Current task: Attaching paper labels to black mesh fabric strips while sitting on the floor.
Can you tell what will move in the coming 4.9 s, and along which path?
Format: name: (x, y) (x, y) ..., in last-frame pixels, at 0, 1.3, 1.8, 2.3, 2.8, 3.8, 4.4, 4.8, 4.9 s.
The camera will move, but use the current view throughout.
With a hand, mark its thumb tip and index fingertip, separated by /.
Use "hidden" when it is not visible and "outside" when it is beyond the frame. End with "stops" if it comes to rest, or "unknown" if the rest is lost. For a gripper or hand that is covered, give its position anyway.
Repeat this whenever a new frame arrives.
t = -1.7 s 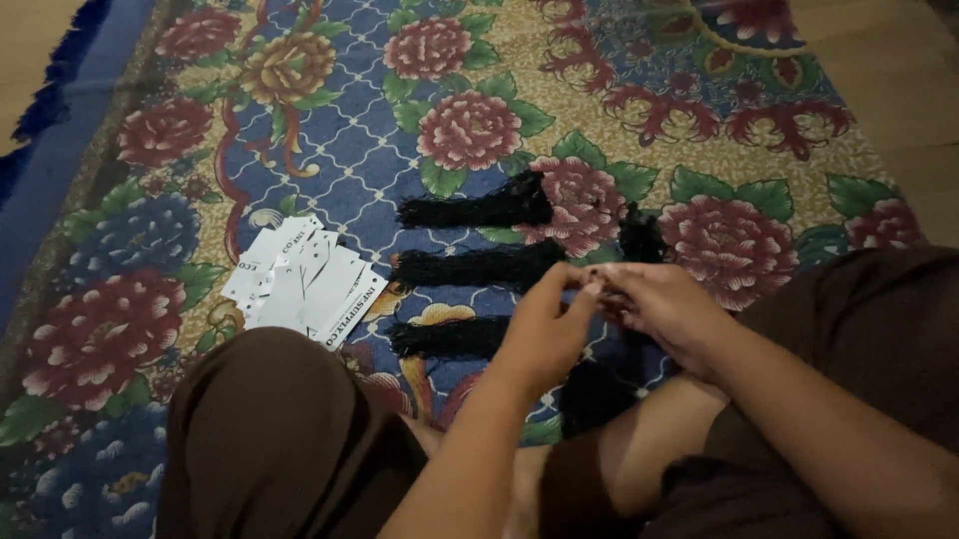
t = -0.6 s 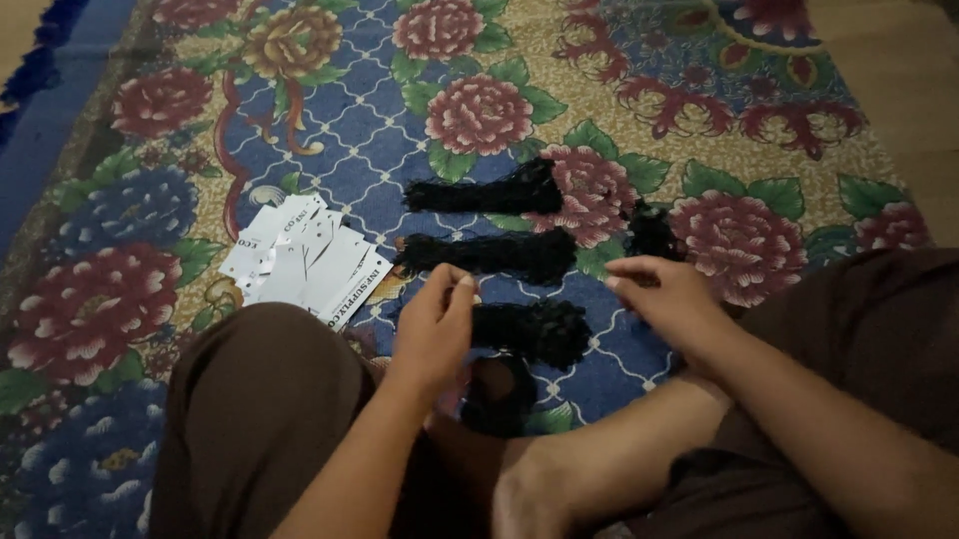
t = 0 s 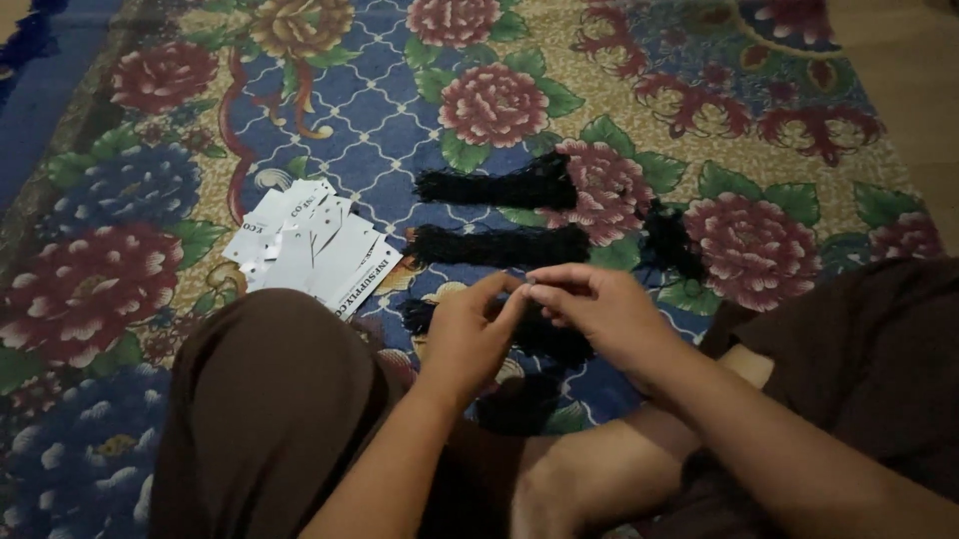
thin black tag string: (527, 283) (533, 276) (526, 283) (500, 258) (494, 253) hidden hidden hidden hidden
left hand: (528, 295)/(531, 303) (501, 291)/(483, 247) (503, 297)/(511, 292) (411, 252)/(416, 259) (410, 250)/(409, 249) (404, 260)/(398, 237) (408, 275)/(402, 253) stops
right hand: (537, 296)/(534, 278) (579, 287)/(576, 280) (548, 288)/(545, 280) (584, 266)/(586, 261) (567, 262)/(580, 263) (661, 256)/(676, 226) (683, 247)/(684, 233) (651, 243)/(648, 226) (623, 238)/(621, 219)

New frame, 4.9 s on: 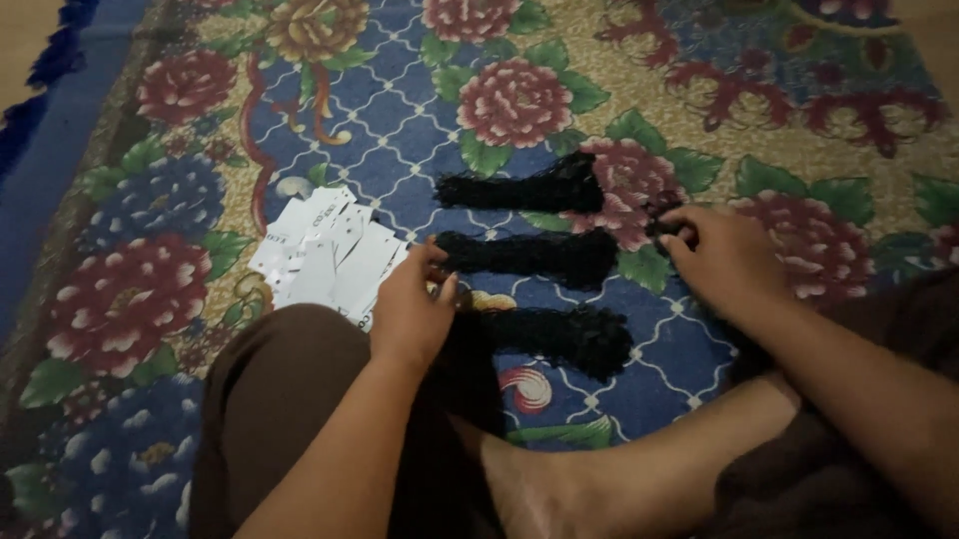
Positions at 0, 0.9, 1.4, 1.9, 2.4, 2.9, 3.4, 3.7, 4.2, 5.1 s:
thin black tag string: (656, 231) (623, 282) (605, 311) (659, 270) (633, 282) (635, 305) (599, 281) (608, 267) (593, 272) (590, 335)
left hand: (449, 286)/(442, 264) (509, 300)/(496, 275) (618, 320)/(643, 294) (653, 282)/(657, 285) (566, 319)/(578, 290) (580, 328)/(599, 311) (531, 274)/(551, 260) (514, 263)/(531, 247) (497, 269)/(510, 263) (580, 343)/(587, 340)
right hand: (672, 243)/(669, 221) (620, 297)/(626, 285) (610, 321)/(606, 307) (695, 253)/(673, 244) (720, 262)/(715, 241) (681, 290)/(691, 249) (665, 300)/(668, 266) (706, 282)/(703, 280) (694, 288)/(681, 269) (602, 339)/(600, 335)

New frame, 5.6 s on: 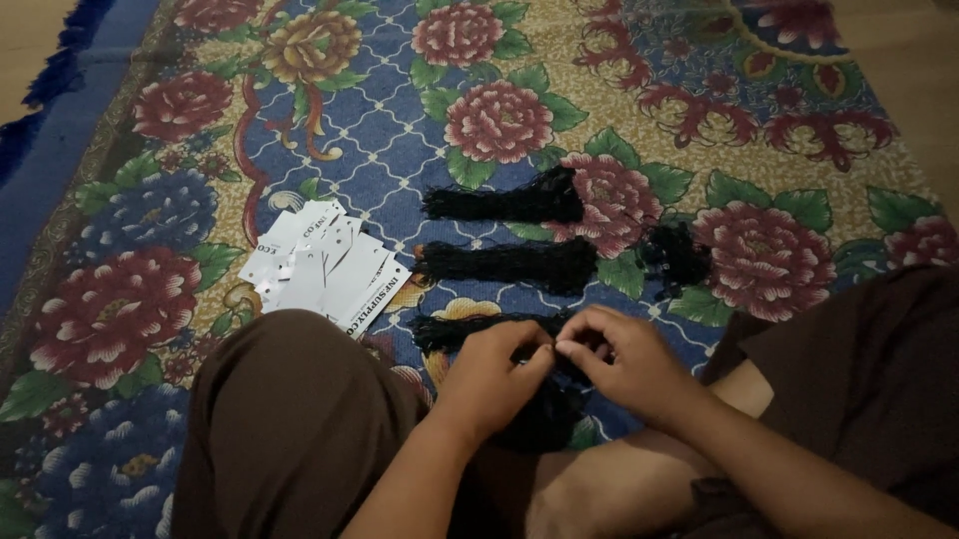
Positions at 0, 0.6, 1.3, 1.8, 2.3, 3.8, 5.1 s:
thin black tag string: (554, 344) (546, 283) (554, 356) (549, 302) (516, 267) hidden hidden
thin black tag string: hidden hidden hidden hidden hidden (645, 266) (565, 334)
left hand: (547, 349)/(552, 349) (448, 295)/(453, 305) (544, 367)/(552, 338) (497, 304)/(500, 306) (430, 269)/(433, 276) (452, 274)/(437, 274) (552, 348)/(554, 343)
right hand: (566, 347)/(562, 345) (646, 279)/(647, 281) (562, 356)/(559, 350) (599, 309)/(601, 305) (604, 274)/(609, 273) (652, 280)/(659, 269) (570, 342)/(571, 332)

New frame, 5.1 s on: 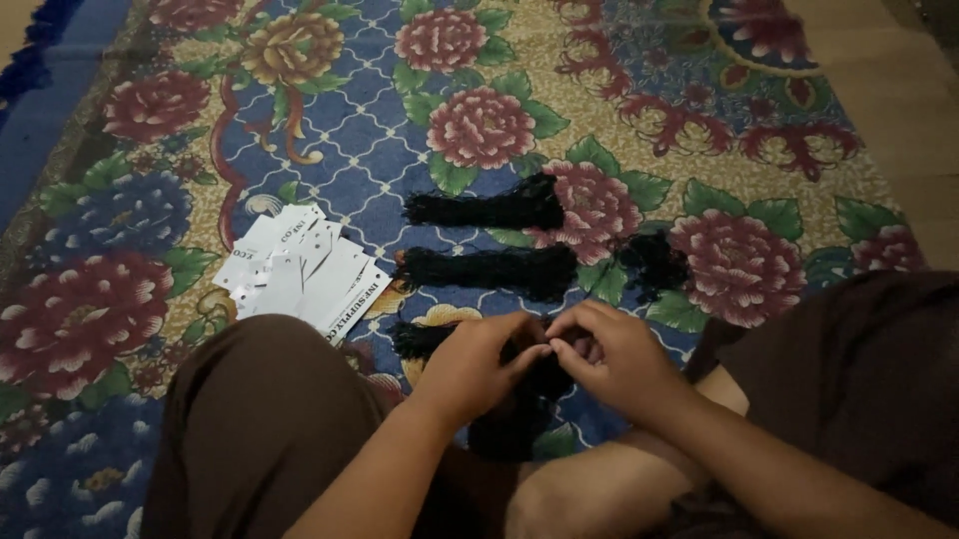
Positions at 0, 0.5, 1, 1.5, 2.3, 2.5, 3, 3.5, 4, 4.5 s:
thin black tag string: (550, 341) (544, 336) (552, 334) (539, 297) (537, 351) (546, 335) (549, 324) (504, 292) (504, 295) (495, 282)
left hand: (537, 355)/(539, 350) (536, 348)/(531, 347) (531, 347)/(527, 343) (462, 307)/(455, 304) (533, 371)/(542, 350) (534, 347)/(541, 341) (526, 335)/(530, 330) (405, 276)/(416, 288) (411, 284)/(424, 288) (405, 274)/(412, 277)
right hand: (554, 349)/(555, 339) (551, 342)/(544, 336) (575, 318)/(571, 317) (641, 292)/(639, 287) (543, 359)/(541, 352) (550, 341)/(552, 339) (570, 320)/(566, 322) (603, 292)/(596, 298) (591, 312)/(593, 313) (578, 293)/(585, 298)

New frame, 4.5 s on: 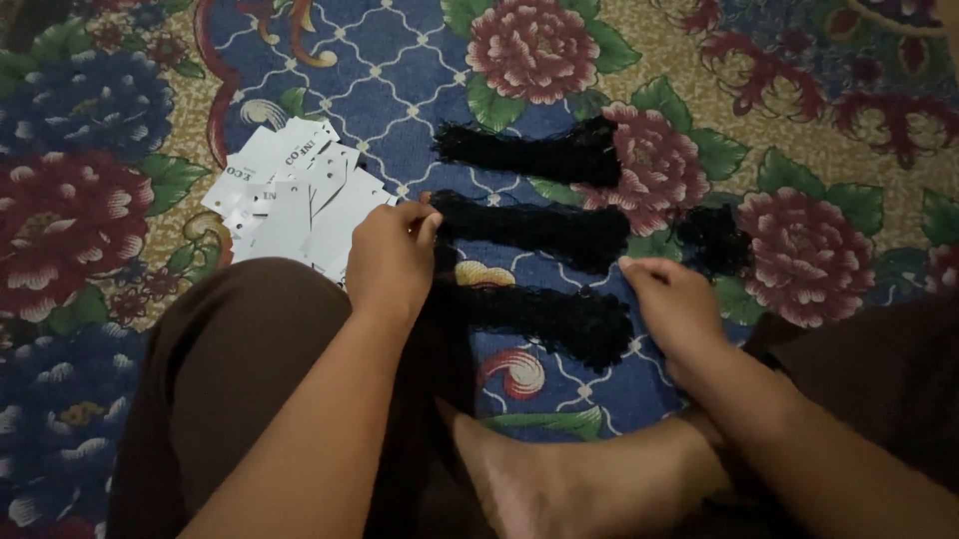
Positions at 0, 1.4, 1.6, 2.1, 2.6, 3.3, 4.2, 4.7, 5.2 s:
thin black tag string: hidden (677, 258) (667, 262) (662, 254) (565, 323) (572, 325) (587, 303) (569, 341) (586, 312)
left hand: (429, 221)/(434, 223) (439, 229)/(424, 222) (445, 236)/(431, 226) (461, 261)/(452, 246) (552, 347)/(577, 296) (565, 341)/(569, 330) (555, 327)/(559, 326) (565, 359)/(574, 347) (585, 332)/(584, 330)
right hand: (622, 264)/(625, 268) (671, 275)/(683, 265) (668, 278)/(673, 265) (660, 266)/(664, 261) (575, 349)/(572, 334) (588, 344)/(584, 328) (618, 297)/(616, 287) (579, 358)/(576, 343) (612, 292)/(602, 289)

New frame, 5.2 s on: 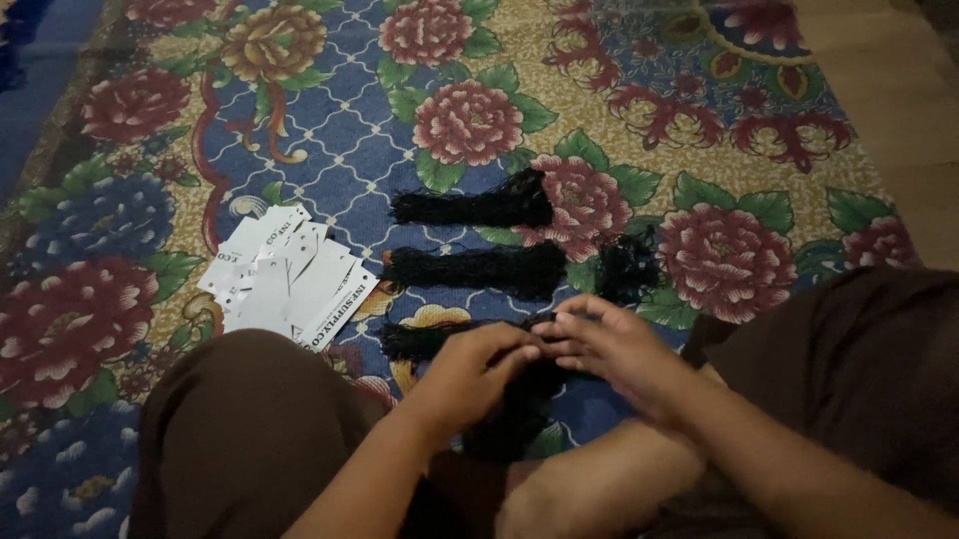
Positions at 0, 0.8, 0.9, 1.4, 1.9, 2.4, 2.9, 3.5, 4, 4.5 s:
thin black tag string: (539, 337) (555, 328) (553, 325) (548, 296) (519, 296) (545, 341) (537, 339) (539, 332) (519, 299) (500, 285)
left hand: (534, 353)/(537, 353) (523, 345)/(520, 369) (515, 344)/(507, 370) (467, 308)/(461, 327) (438, 303)/(425, 301) (532, 355)/(534, 349) (533, 349)/(537, 350) (524, 343)/(522, 342) (455, 308)/(451, 308) (396, 292)/(406, 285)
right hand: (562, 317)/(556, 316) (582, 316)/(582, 314) (588, 312)/(589, 311) (623, 292)/(626, 295) (603, 300)/(601, 299) (556, 343)/(552, 338) (546, 347)/(549, 340) (553, 335)/(555, 335) (579, 304)/(581, 305) (597, 291)/(596, 295)

